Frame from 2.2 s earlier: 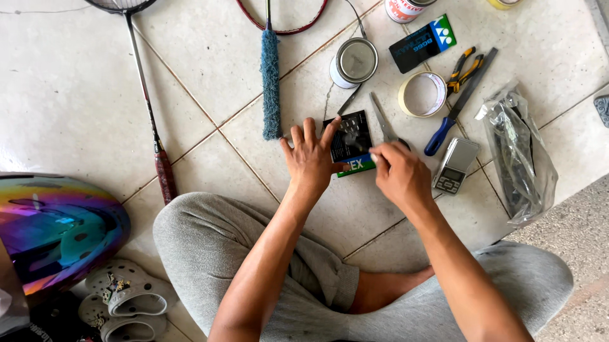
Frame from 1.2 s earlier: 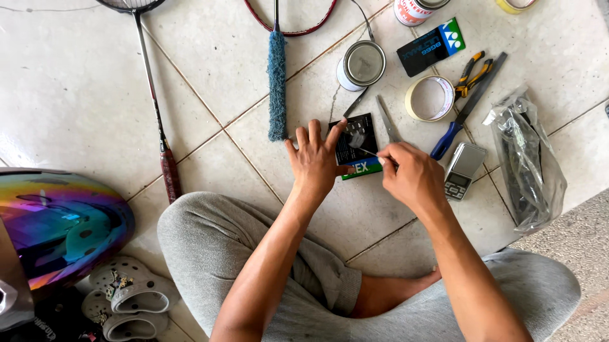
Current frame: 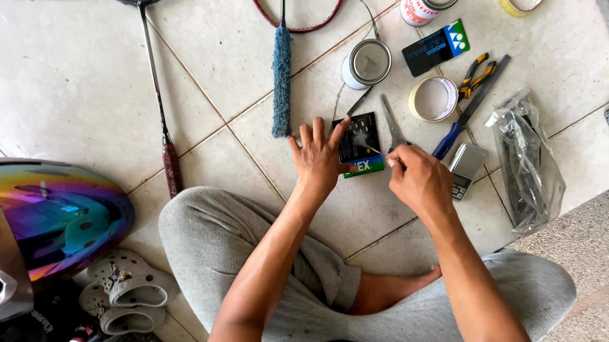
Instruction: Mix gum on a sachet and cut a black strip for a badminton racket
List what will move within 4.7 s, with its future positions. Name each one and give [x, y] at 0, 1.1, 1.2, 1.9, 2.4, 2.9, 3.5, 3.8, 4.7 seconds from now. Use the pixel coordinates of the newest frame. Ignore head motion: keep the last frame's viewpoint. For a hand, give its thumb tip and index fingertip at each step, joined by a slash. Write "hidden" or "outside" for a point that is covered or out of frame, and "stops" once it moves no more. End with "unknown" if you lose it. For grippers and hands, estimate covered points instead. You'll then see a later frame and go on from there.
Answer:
black Yonex sachet with large white lettering: [359, 144] [366, 143] [370, 139] [376, 135] [377, 143] [374, 143] [376, 146] [374, 146] [375, 154]
thin metal mixing stick: [376, 151] [383, 153] [387, 149] [386, 155] [386, 158] [390, 162] [390, 156] [390, 158] hidden
left hand: [352, 172]/[344, 119] [356, 159]/[342, 124] [355, 156]/[352, 142] [369, 153]/[370, 144] [365, 156]/[370, 151] [360, 156]/[364, 147] [365, 161]/[372, 153] [364, 163]/[370, 155] [361, 168]/[364, 158]
right hand: [396, 162]/[393, 160] [400, 169]/[397, 164] [409, 167]/[404, 161] [396, 167]/[394, 172] [402, 162]/[397, 187] [404, 171]/[419, 176] [405, 164]/[414, 177] [401, 167]/[405, 192] [414, 161]/[418, 172]

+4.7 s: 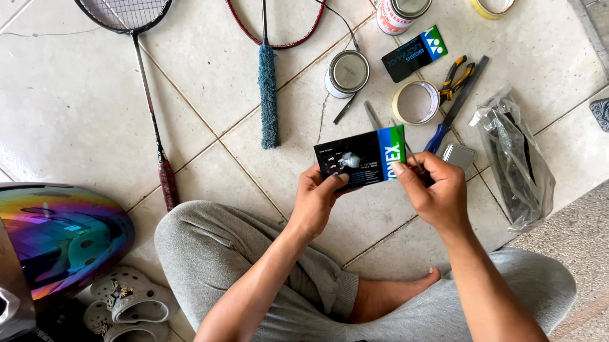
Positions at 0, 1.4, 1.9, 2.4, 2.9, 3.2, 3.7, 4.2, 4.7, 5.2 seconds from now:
black Yonex sachet with large white lettering: [361, 160] [356, 141] [355, 140] [341, 138] [342, 140] [342, 141] [340, 145] [333, 147] [334, 150] [330, 139]
thin metal mixing stick: hidden [366, 166] [367, 169] [376, 167] [362, 168] [361, 170] [361, 172] [344, 170] [357, 169] [353, 174]
left hand: [348, 174]/[350, 164] [347, 177]/[352, 165] [347, 178]/[354, 164] [345, 177]/[348, 161] [350, 179]/[355, 169] [349, 180]/[354, 170] [344, 176]/[351, 161] [342, 175]/[345, 168] [343, 176]/[346, 165] [335, 157]/[335, 178]
right hand: [398, 164]/[403, 174] [374, 171]/[370, 201] [360, 180]/[358, 191] [389, 178]/[392, 182] [377, 175]/[383, 192] [364, 175]/[364, 203] [363, 179]/[367, 191] [368, 182]/[374, 188] [367, 179]/[373, 193] [371, 177]/[369, 204]

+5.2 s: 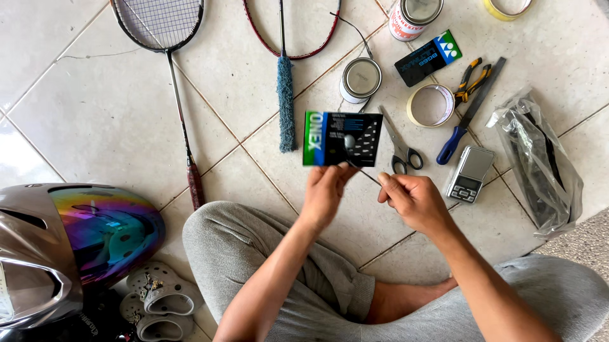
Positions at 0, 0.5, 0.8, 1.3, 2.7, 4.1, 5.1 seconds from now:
black Yonex sachet with large white lettering: [343, 140] [342, 148] [348, 154] stops
thin metal mixing stick: [365, 174] [371, 160] [368, 161] [368, 164] [368, 170] [371, 171] [370, 165]
left hand: [347, 157]/[347, 176] [324, 164]/[317, 129] [341, 181]/[324, 136] [345, 182]/[333, 131] [344, 185]/[334, 131] stops
right hand: [383, 176]/[382, 203] [396, 170]/[390, 165] [395, 170]/[388, 167] [392, 174]/[385, 169] [390, 181]/[383, 175] [392, 180]/[387, 175] [391, 175]/[387, 173]

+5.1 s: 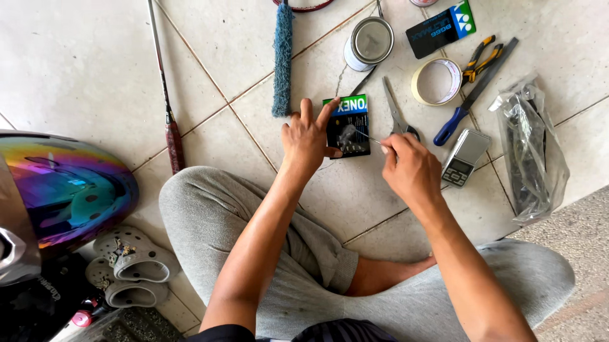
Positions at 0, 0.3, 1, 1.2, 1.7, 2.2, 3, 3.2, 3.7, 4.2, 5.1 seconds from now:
black Yonex sachet with large white lettering: [347, 126] [348, 125] [348, 127] [347, 126] [348, 125] [363, 111] [371, 102] stops
thin metal mixing stick: [368, 137] [369, 139] [367, 143] [364, 149] [369, 141] [384, 129] [384, 128] [387, 128] [379, 123] [376, 124] [373, 126]
left hand: [338, 159]/[334, 97] [338, 159]/[334, 97] [338, 158]/[334, 97] [338, 158]/[334, 97] [339, 155]/[333, 91] [357, 121]/[346, 109] [368, 129]/[367, 119] [369, 129]/[370, 119] [362, 128]/[363, 117] [363, 132]/[364, 120] [359, 132]/[361, 120]
right hand: [388, 149]/[384, 147] [389, 153]/[386, 150] [383, 152]/[380, 149] [384, 159]/[382, 158] [388, 154]/[384, 149] [403, 147]/[400, 142] [398, 141]/[393, 157] [405, 136]/[394, 155] [398, 140]/[408, 146] [386, 135]/[394, 149] [389, 132]/[378, 152]

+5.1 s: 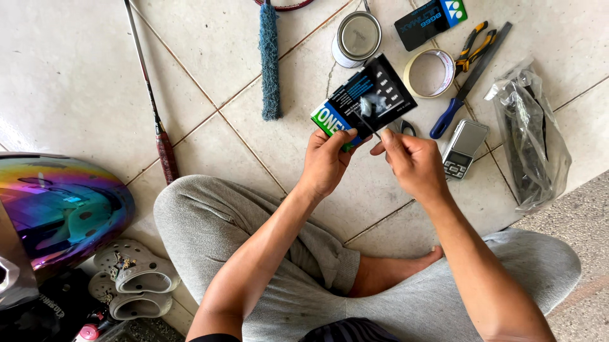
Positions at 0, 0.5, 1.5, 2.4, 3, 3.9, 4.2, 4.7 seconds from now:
black Yonex sachet with large white lettering: [364, 103] [358, 100] [360, 97] [366, 102] [363, 105] [370, 118] [361, 108] [361, 116]
thin metal mixing stick: [368, 126] [388, 98] [375, 111] [370, 120] [366, 135] [383, 134] [386, 133] [384, 114]
left hand: [355, 132]/[356, 121] [355, 132]/[356, 117] [354, 128]/[355, 115] [362, 133]/[365, 122] [345, 130]/[343, 111] [353, 142]/[356, 116] [343, 132]/[345, 112] [340, 128]/[344, 110]
right hand: [385, 132]/[375, 152] [408, 128]/[397, 109] [403, 134]/[393, 124] [391, 140]/[379, 137] [397, 141]/[403, 143] [406, 138]/[409, 159] [415, 135]/[411, 144] [424, 125]/[402, 123]

